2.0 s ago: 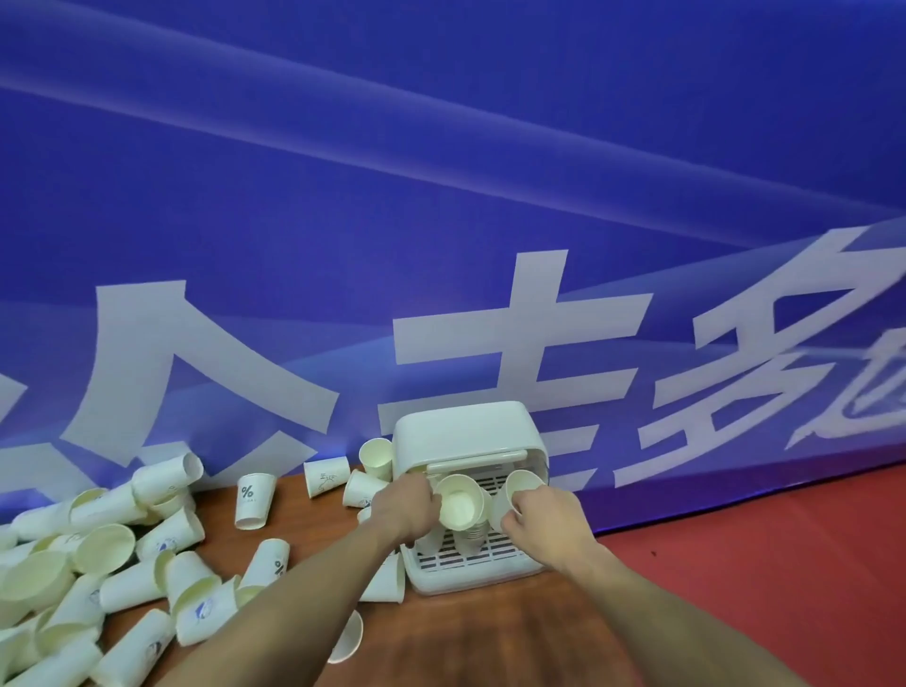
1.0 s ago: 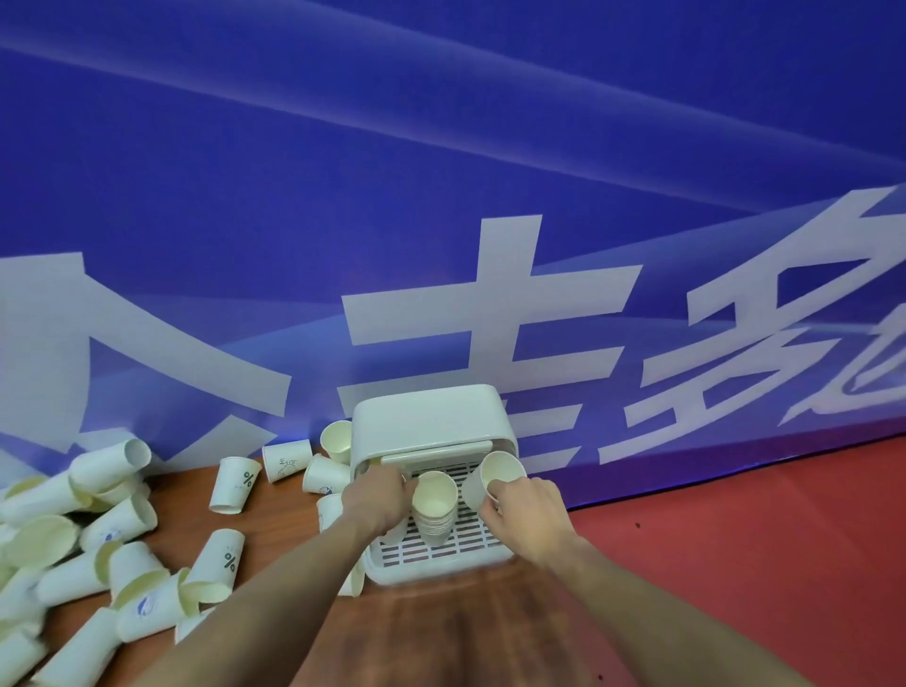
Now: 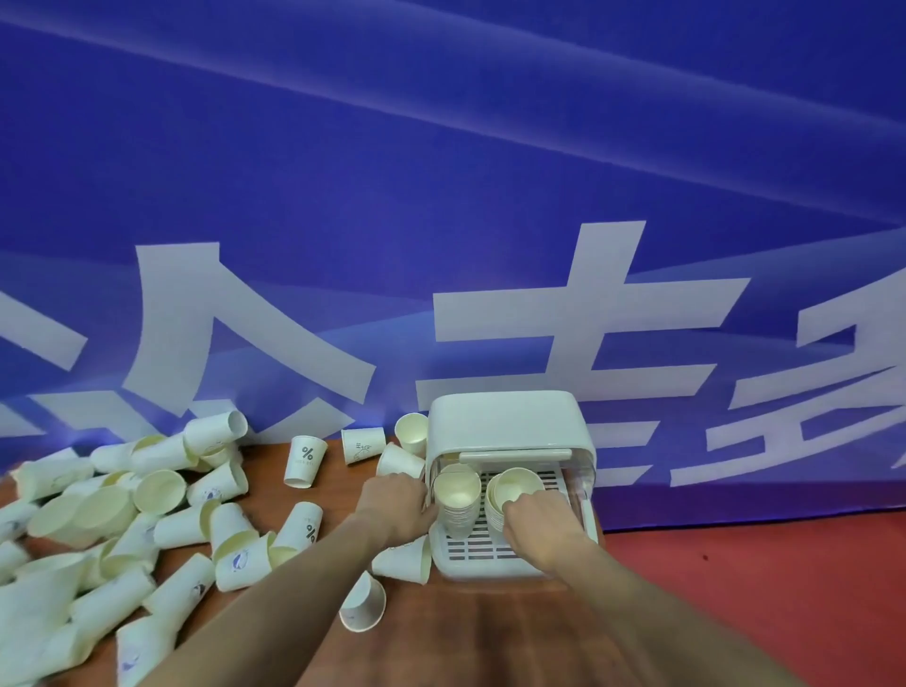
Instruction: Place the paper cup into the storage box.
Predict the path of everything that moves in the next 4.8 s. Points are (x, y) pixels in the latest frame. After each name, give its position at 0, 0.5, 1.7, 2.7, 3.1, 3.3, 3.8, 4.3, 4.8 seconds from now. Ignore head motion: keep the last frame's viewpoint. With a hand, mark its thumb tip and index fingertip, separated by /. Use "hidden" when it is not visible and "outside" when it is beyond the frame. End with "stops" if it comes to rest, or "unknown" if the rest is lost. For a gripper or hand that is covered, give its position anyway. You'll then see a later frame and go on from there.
left hand: (436, 503)/(409, 515) (425, 515)/(398, 522) (500, 502)/(495, 533) unknown
right hand: (515, 519)/(520, 524) (512, 524)/(519, 523) (533, 491)/(531, 515) unknown

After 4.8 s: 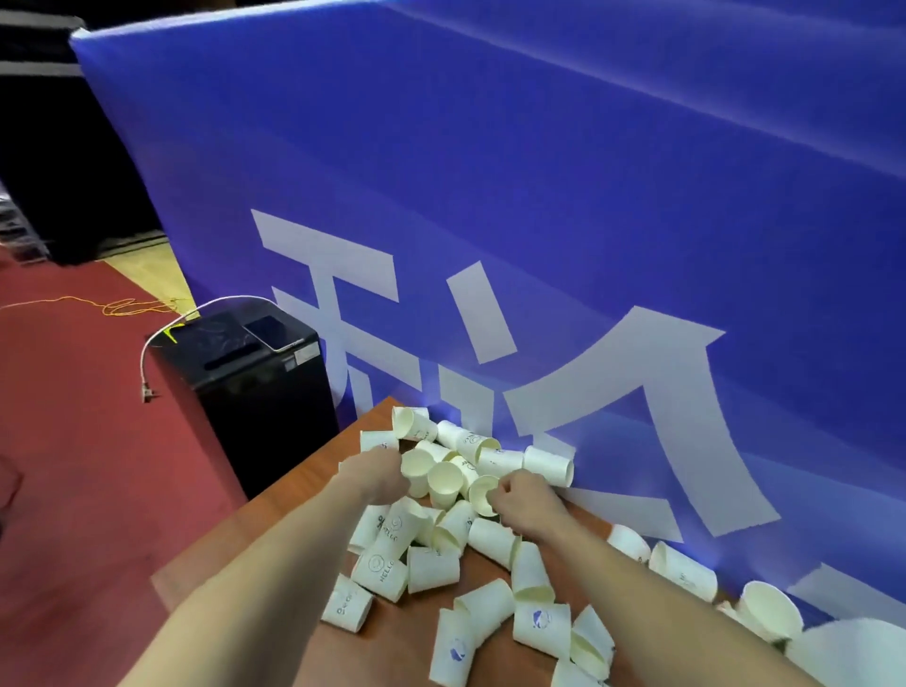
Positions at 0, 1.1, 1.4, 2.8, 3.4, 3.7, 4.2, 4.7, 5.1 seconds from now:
white paper cup: (416, 470) (416, 456) (409, 448) outside outside outside outside hidden hidden
white paper cup: (444, 483) (442, 469) (439, 458) outside outside outside outside outside outside
left hand: (403, 483)/(398, 487) (389, 481)/(395, 463) (394, 468)/(388, 457) outside outside outside outside outside outside
right hand: (496, 496)/(501, 509) (449, 480)/(444, 488) (447, 470)/(443, 476) outside outside outside outside outside outside

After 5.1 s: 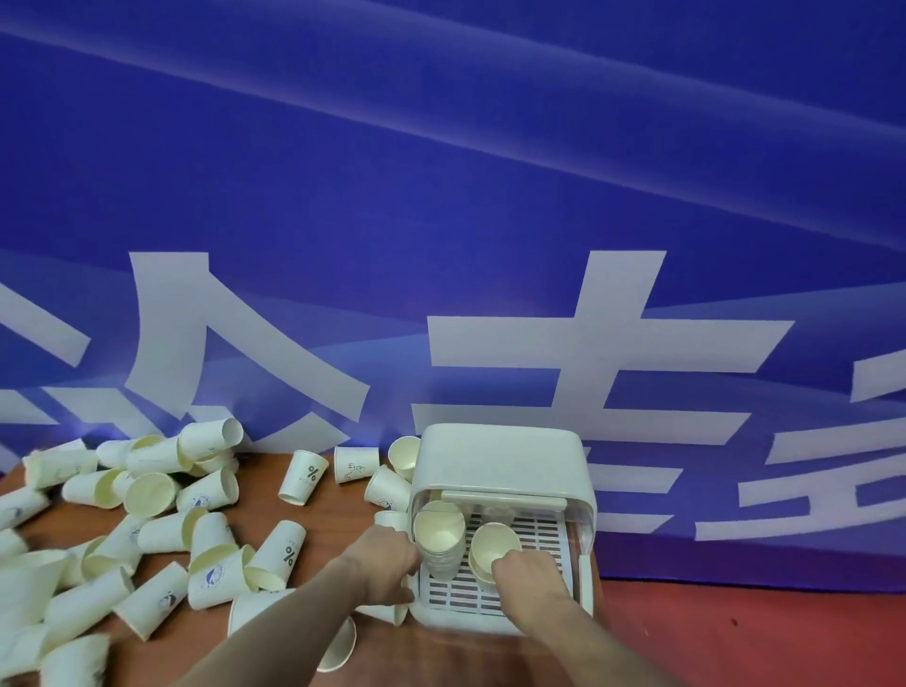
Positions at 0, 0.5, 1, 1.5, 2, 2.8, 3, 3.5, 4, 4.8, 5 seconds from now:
white paper cup: hidden hidden outside outside outside outside outside outside (25, 547) (365, 545) (435, 560)
white paper cup: (150, 496) (150, 496) (150, 496) (150, 496) (150, 496) (144, 495) (156, 494) (135, 491) (189, 511) (444, 557) (508, 564)
left hand: (411, 590)/(405, 564) (371, 578)/(366, 556) (243, 601)/(241, 580) (145, 598)/(142, 597) (67, 585)/(65, 580) (31, 609)/(6, 626) (31, 605)/(7, 619) (7, 591)/outside (86, 554)/(72, 567) (382, 565)/(361, 563) (440, 579)/(418, 573)
right hand: (518, 581)/(509, 575) (466, 569)/(473, 567) (336, 589)/(351, 582) (270, 573)/(283, 577) (181, 590)/(198, 587) (139, 523)/(139, 524) (147, 514)/(148, 519) (154, 543)/(133, 533) (198, 536)/(188, 540) (418, 583)/(438, 593) (482, 586)/(501, 599)

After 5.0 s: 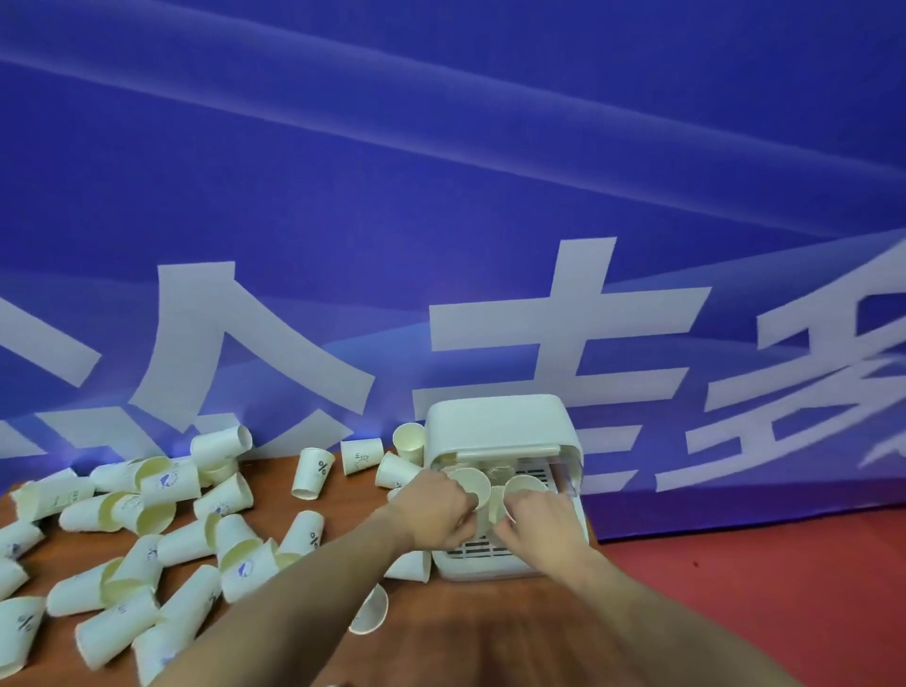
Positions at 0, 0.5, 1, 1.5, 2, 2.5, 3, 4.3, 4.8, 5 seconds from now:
white paper cup: (470, 490) (507, 485) (512, 501) (509, 510) hidden hidden hidden hidden hidden hidden
white paper cup: (522, 496) (576, 494) (566, 488) (549, 482) (510, 494) (500, 508) stops
white paper cup: (187, 541) (187, 541) (187, 541) (187, 541) (187, 541) (187, 541) (187, 541) (187, 541) (206, 542) (211, 546)
left hand: (472, 512)/(451, 513) (503, 510)/(488, 518) (508, 523)/(489, 521) (496, 512)/(476, 503) (456, 514)/(440, 505) (456, 527)/(438, 516) (416, 526)/(394, 517) (144, 576)/(149, 559) (173, 530)/(200, 510) (183, 527)/(205, 516)
right hand: (504, 515)/(521, 523) (564, 513)/(573, 519) (556, 502)/(567, 508) (553, 536)/(566, 532) (508, 515)/(517, 520) (500, 529)/(510, 531) (473, 525)/(482, 521) (225, 541)/(238, 526) (240, 530)/(250, 521) (246, 531)/(255, 528)

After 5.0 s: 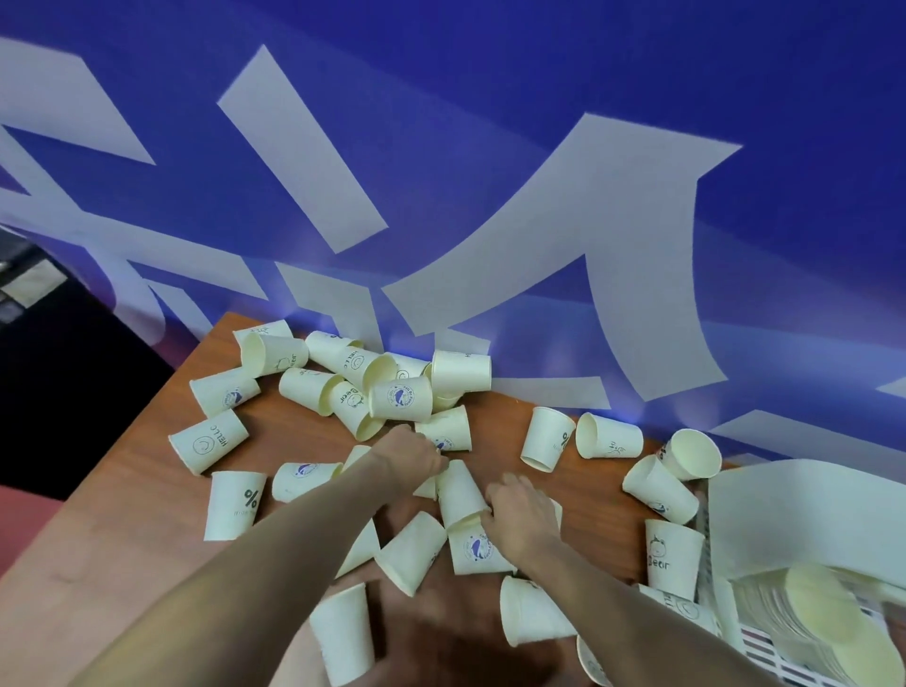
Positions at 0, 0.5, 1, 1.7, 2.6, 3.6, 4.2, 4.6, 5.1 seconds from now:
white paper cup: (428, 482) (435, 462) (517, 498) outside outside outside outside hidden hidden
white paper cup: (462, 494) (482, 488) (596, 545) outside outside outside outside (898, 662) (868, 649)
left hand: (414, 462)/(434, 453) (415, 463)/(416, 459) (506, 512)/(495, 496) outside outside outside/(877, 683) outside/(867, 684) outside/(818, 653) (868, 672)/(804, 636)
right hand: (486, 501)/(489, 494) (514, 487)/(515, 494) (637, 542)/(651, 573) outside outside outside outside outside outside

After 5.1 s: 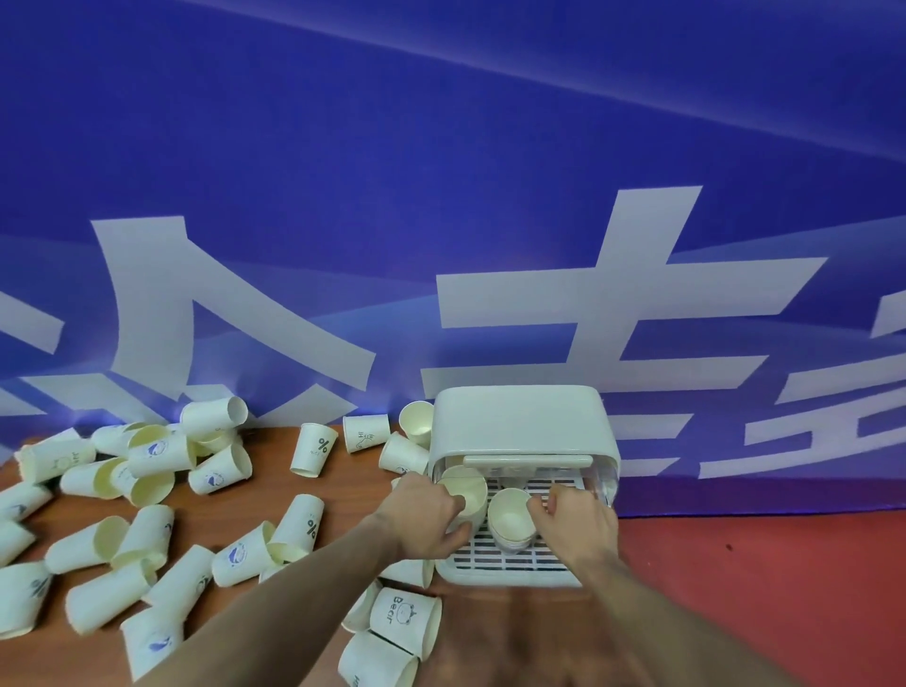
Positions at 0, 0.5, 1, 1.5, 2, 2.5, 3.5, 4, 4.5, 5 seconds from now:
paper cup with HELLO print: (109, 596) (109, 596) (109, 596) (109, 596) (109, 596) (117, 571) (333, 500) (477, 499) (522, 507) (518, 508)
paper cup with blue logo: (243, 555) (243, 555) (243, 555) (243, 555) (243, 555) (232, 534) (381, 516) (538, 519) (581, 504) (572, 500)
left hand: (468, 521)/(439, 516) (374, 531)/(341, 538) (188, 568)/(161, 582) (75, 590)/(62, 595) (69, 589)/(55, 606) (92, 568)/(88, 575) (322, 509)/(327, 504) (475, 512)/(453, 521) (529, 526)/(506, 530) (504, 558)/(487, 551)
right hand: (540, 496)/(553, 522) (431, 535)/(455, 558) (265, 538)/(295, 549) (188, 546)/(203, 551) (232, 537)/(256, 528) (224, 538)/(238, 531) (399, 523)/(417, 540) (554, 539)/(576, 555) (591, 522)/(612, 538) (571, 515)/(591, 531)

